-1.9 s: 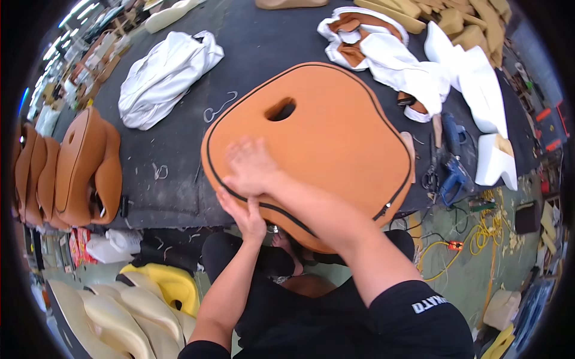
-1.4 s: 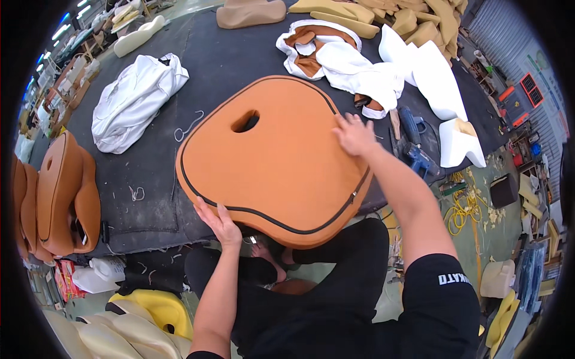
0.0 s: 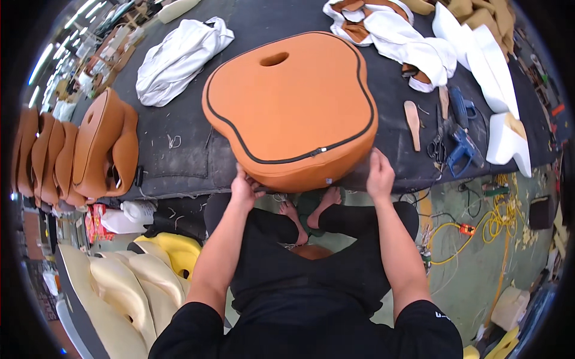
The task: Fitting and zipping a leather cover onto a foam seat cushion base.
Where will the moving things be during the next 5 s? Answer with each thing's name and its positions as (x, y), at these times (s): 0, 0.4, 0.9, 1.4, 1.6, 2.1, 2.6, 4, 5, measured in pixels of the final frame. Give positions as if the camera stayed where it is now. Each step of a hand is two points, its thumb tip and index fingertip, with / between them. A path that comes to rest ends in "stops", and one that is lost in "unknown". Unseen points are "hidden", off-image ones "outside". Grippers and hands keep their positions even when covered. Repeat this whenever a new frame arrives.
orange leather seat cushion: (292, 109) (293, 108) (293, 108) (278, 68) (270, 21) (274, 59) (306, 107) (308, 134) (298, 129)
left hand: (239, 163)/(255, 166) (249, 140)/(220, 145) (205, 102)/(220, 104) (164, 93)/(188, 85) (127, 89)/(160, 73) (133, 116)/(150, 101) (163, 131)/(180, 118) (263, 190)/(269, 192) (267, 185)/(267, 188)
right hand: (374, 153)/(375, 149) (390, 139)/(385, 133) (364, 63)/(359, 71) (378, 26)/(370, 30) (426, 26)/(405, 19) (471, 53)/(437, 43) (444, 112)/(437, 104) (283, 187)/(295, 168) (315, 195)/(328, 168)

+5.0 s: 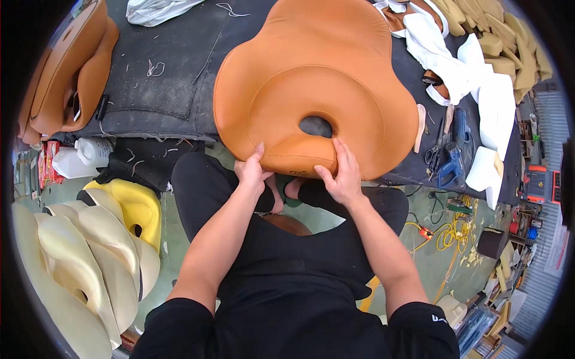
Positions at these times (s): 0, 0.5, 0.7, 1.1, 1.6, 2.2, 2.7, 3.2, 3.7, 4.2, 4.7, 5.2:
orange leather seat cushion: (316, 90) (316, 89) (318, 90) (314, 88) (316, 80) (317, 85) (319, 79) (310, 79) (317, 79) (317, 76) (318, 78) (321, 76)
left hand: (260, 142)/(254, 145) (257, 141)/(261, 142) (262, 137)/(265, 139) (264, 129)/(259, 136) (267, 127)/(258, 135) (273, 130)/(260, 135) (258, 122)/(261, 134) (262, 130)/(241, 135) (263, 121)/(253, 132) (265, 125)/(240, 135) (270, 126)/(241, 133) (261, 119)/(239, 136)
right hand: (317, 168)/(338, 142) (374, 170)/(373, 175) (361, 155)/(354, 154) (359, 147)/(354, 150) (360, 144)/(352, 148) (362, 147)/(354, 148) (363, 145)/(353, 145) (358, 141)/(350, 140) (362, 144)/(352, 144) (362, 142)/(352, 143) (362, 146)/(352, 148) (363, 149)/(354, 151)

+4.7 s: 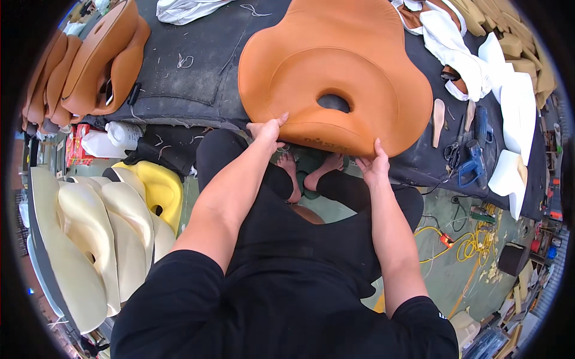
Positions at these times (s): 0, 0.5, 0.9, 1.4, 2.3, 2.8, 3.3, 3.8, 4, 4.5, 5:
left hand: (288, 116)/(262, 122) (280, 109)/(260, 126) (273, 114)/(251, 127) (302, 91)/(308, 69) (310, 95)/(312, 71) (304, 99)/(305, 75) (298, 111)/(298, 92) (361, 181)/(362, 132) unknown
right hand: (378, 138)/(370, 142) (379, 142)/(371, 145) (374, 138)/(367, 142) (358, 107)/(366, 88) unknown

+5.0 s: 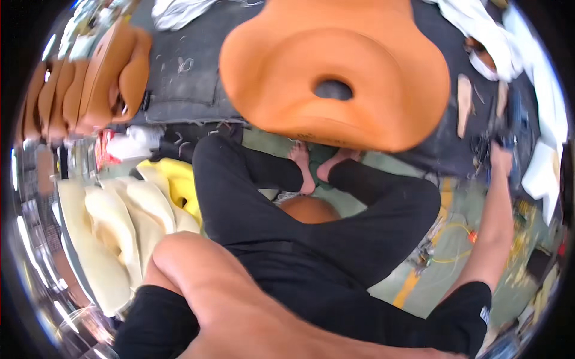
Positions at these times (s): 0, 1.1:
blue heat gun: (509, 157) (554, 156)
left hand: outside (234, 211)/(196, 190)
right hand: (496, 141)/(506, 152) (541, 196)/(546, 173)

